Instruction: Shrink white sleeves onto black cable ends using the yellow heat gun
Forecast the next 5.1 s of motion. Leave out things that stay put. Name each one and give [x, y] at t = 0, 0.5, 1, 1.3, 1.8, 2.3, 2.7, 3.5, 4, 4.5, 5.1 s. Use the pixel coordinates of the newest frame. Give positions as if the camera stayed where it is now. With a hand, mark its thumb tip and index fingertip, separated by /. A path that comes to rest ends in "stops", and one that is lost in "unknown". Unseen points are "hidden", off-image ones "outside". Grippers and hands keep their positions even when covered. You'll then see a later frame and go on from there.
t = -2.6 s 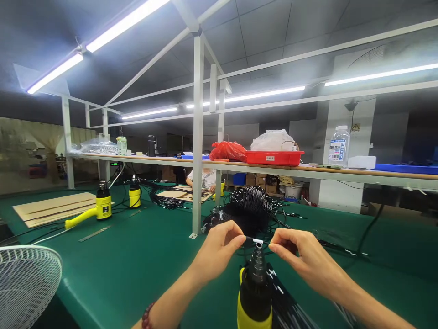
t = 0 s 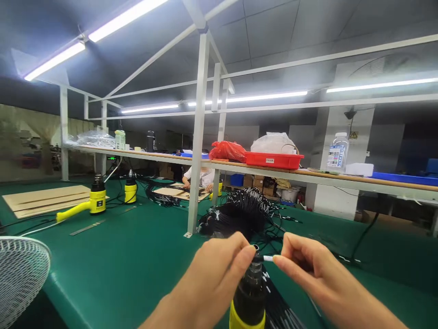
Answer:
black cable with white sleeve: [268, 259] [261, 255] [260, 244] [258, 243] stops
left hand: [251, 245]/[248, 266] [248, 242]/[238, 263] [243, 233]/[240, 260] [244, 234]/[237, 252] [247, 234]/[238, 253] [248, 236]/[241, 247] [247, 233]/[241, 246] [245, 236]/[240, 250] [246, 238]/[240, 249] [244, 230]/[234, 257] [245, 230]/[235, 251]
right hand: [274, 253]/[294, 277] [270, 254]/[283, 271] [266, 239]/[278, 252] [265, 240]/[276, 253] [264, 242]/[276, 254] [264, 242]/[275, 252] [266, 242]/[270, 257] [267, 244]/[270, 259] [267, 246]/[272, 256] [266, 244]/[272, 265] [266, 245]/[275, 265]

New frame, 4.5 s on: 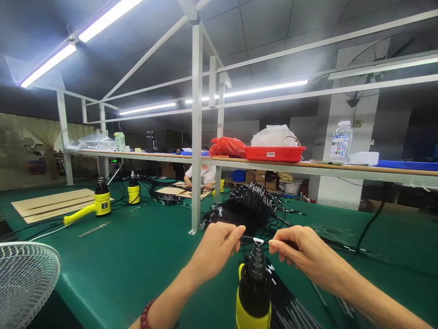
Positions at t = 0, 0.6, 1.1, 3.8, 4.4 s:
black cable with white sleeve: [258, 240] [259, 240] [316, 239] hidden hidden
black cable with white sleeve: hidden hidden hidden [265, 266] [262, 243]
left hand: [246, 225]/[237, 253] [248, 225]/[238, 247] [231, 223]/[228, 231] [245, 261]/[237, 295] [246, 232]/[244, 256]
right hand: [269, 239]/[276, 259] [269, 239]/[279, 259] [309, 239]/[312, 237] unknown

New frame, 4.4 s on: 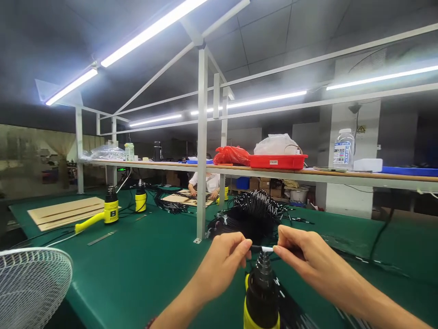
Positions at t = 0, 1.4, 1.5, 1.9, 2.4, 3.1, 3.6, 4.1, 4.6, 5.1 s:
left hand: [252, 238]/[250, 262] [253, 241]/[252, 248] [253, 242]/[252, 248] [251, 232]/[249, 245] [252, 237]/[250, 249] [254, 236]/[250, 248] [252, 232]/[249, 255] [252, 239]/[250, 246] [252, 233]/[246, 253] [252, 234]/[248, 247]
right hand: [276, 243]/[291, 259] [275, 243]/[283, 254] [276, 244]/[283, 255] [279, 245]/[283, 259] [278, 245]/[280, 257] [278, 247]/[284, 262] [278, 249]/[283, 263] [276, 249]/[281, 262] [276, 243]/[283, 265] [275, 242]/[282, 261]

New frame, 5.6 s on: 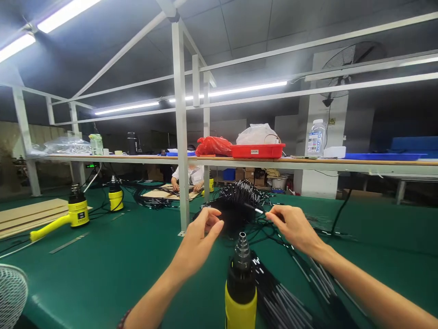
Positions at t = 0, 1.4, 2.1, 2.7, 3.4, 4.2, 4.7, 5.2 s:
black cable with white sleeve: hidden [256, 210] [243, 240] [242, 232] stops
left hand: [222, 220]/[222, 219] [208, 231]/[205, 244] [227, 232]/[223, 260] [232, 225]/[227, 244] [230, 225]/[226, 240] [231, 228]/[228, 234] [230, 226]/[227, 242] [229, 225]/[226, 243]
right hand: [269, 213]/[272, 225] [267, 213]/[271, 226] [249, 234]/[262, 248] [250, 229]/[258, 239] [253, 232]/[256, 244] [253, 231]/[257, 244] [253, 232]/[259, 244] [254, 233]/[261, 247]

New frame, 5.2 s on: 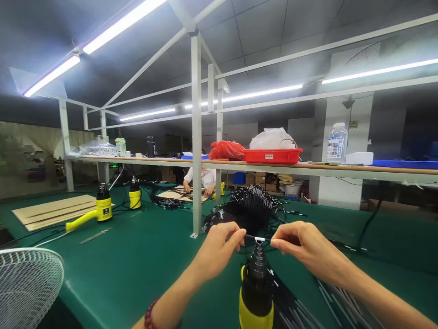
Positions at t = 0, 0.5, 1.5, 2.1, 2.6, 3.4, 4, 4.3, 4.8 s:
black cable with white sleeve: [259, 239] [258, 237] [318, 253] hidden hidden hidden hidden hidden hidden
black cable with white sleeve: hidden hidden hidden hidden [293, 248] [269, 247] [262, 241] stops
left hand: [246, 229]/[243, 248] [245, 228]/[241, 242] [228, 230]/[225, 239] [228, 235]/[222, 244] [221, 236]/[216, 246] [242, 231]/[246, 252] [249, 230]/[238, 253] [248, 230]/[239, 249] [250, 232]/[243, 247]
right hand: [272, 239]/[279, 255] [270, 239]/[279, 254] [314, 257]/[317, 254] unknown

